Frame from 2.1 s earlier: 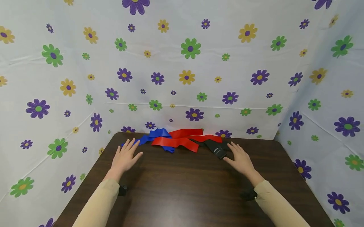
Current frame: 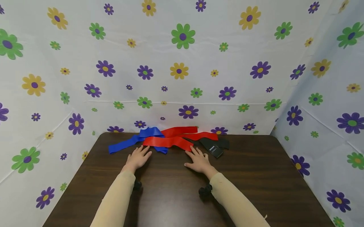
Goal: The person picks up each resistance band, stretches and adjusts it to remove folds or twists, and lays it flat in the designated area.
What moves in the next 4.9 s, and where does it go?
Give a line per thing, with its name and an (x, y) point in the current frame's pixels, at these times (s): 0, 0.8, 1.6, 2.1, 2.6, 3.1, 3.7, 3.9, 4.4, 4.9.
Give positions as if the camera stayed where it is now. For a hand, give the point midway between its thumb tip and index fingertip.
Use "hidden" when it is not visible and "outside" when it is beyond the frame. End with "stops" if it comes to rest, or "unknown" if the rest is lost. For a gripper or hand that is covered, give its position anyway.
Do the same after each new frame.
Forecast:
red resistance band: (168, 142) (168, 142) (171, 141) (171, 141) (172, 141) (169, 142) (167, 142) (168, 142) (169, 149) (169, 161)
left hand: (148, 150) (147, 145) (147, 144) (150, 142) (156, 145) (144, 144) (145, 149) (145, 151) (140, 150) (138, 161)
right hand: (184, 159) (186, 157) (188, 153) (187, 154) (187, 153) (186, 150) (187, 148) (187, 148) (196, 151) (201, 162)

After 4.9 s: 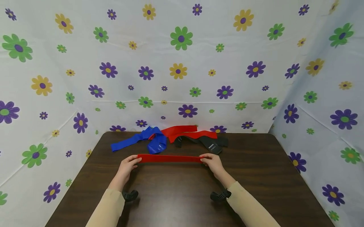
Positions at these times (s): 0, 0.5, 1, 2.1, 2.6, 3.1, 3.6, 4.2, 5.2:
red resistance band: (169, 158) (169, 160) (170, 160) (170, 161) (171, 161) (171, 162) (171, 164) (169, 166) (160, 184)
right hand: (200, 159) (201, 160) (201, 160) (203, 161) (200, 161) (202, 158) (201, 164) (198, 173) (180, 203)

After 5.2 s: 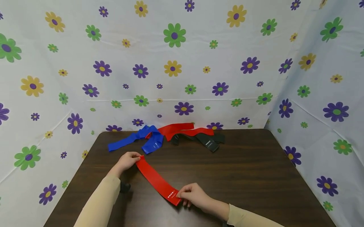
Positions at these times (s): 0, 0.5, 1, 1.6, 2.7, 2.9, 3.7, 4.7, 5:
red resistance band: (157, 182) (154, 178) (144, 174) (138, 178) (124, 173) (124, 173) (124, 168) stops
left hand: (139, 159) (144, 154) (138, 153) (134, 147) (126, 144) (126, 144) (124, 143) (129, 146) (129, 147)
right hand: (177, 200) (168, 210) (155, 211) (144, 210) (123, 211) (121, 210) (117, 206) stops

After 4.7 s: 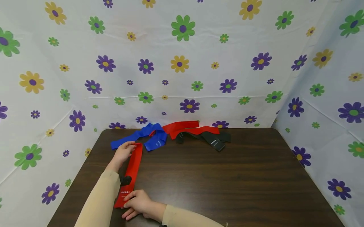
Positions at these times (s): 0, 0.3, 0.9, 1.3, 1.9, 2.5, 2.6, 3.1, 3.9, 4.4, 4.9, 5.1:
blue resistance band: (160, 134) (160, 134) (160, 134) (160, 134) (160, 134) (160, 135) (160, 134) (160, 136) (162, 140) (173, 152) (178, 154) (183, 155)
left hand: (132, 145) (133, 145) (134, 145) (134, 145) (137, 148) (146, 148) (147, 148) (153, 143) (165, 151) (172, 165) (170, 170) (170, 171)
right hand: (121, 207) (121, 207) (120, 207) (120, 207) (130, 201) (156, 166) (156, 165) (154, 156) (160, 147) (168, 143) (178, 139) (185, 138)

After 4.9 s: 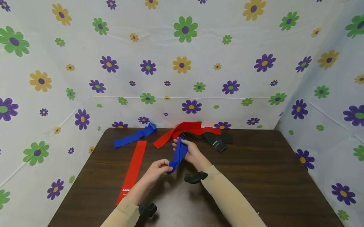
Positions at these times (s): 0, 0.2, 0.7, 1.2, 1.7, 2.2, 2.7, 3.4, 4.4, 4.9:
blue resistance band: (179, 154) (184, 155) (190, 158) (199, 163) (198, 167) (198, 168) (198, 168) (198, 168) (196, 167) (193, 169)
left hand: (170, 170) (171, 171) (168, 171) (167, 173) (168, 175) (168, 174) (167, 173) (169, 174) (167, 172) (163, 175)
right hand: (179, 139) (187, 138) (208, 144) (223, 155) (225, 158) (225, 159) (226, 160) (226, 160) (228, 160) (222, 157)

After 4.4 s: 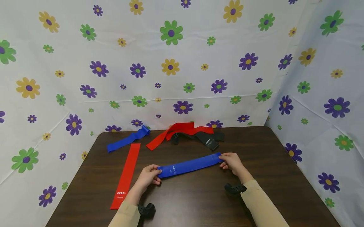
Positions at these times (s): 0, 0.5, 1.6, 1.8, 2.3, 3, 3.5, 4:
blue resistance band: (189, 166) (186, 168) (166, 171) (164, 171) (162, 171) (154, 175) (148, 180) (146, 180)
left hand: (161, 172) (157, 175) (139, 194) (137, 194) (134, 194) (127, 207) (124, 210) (125, 209)
right hand: (220, 158) (214, 155) (186, 148) (185, 148) (186, 149) (170, 150) (153, 155) (149, 153)

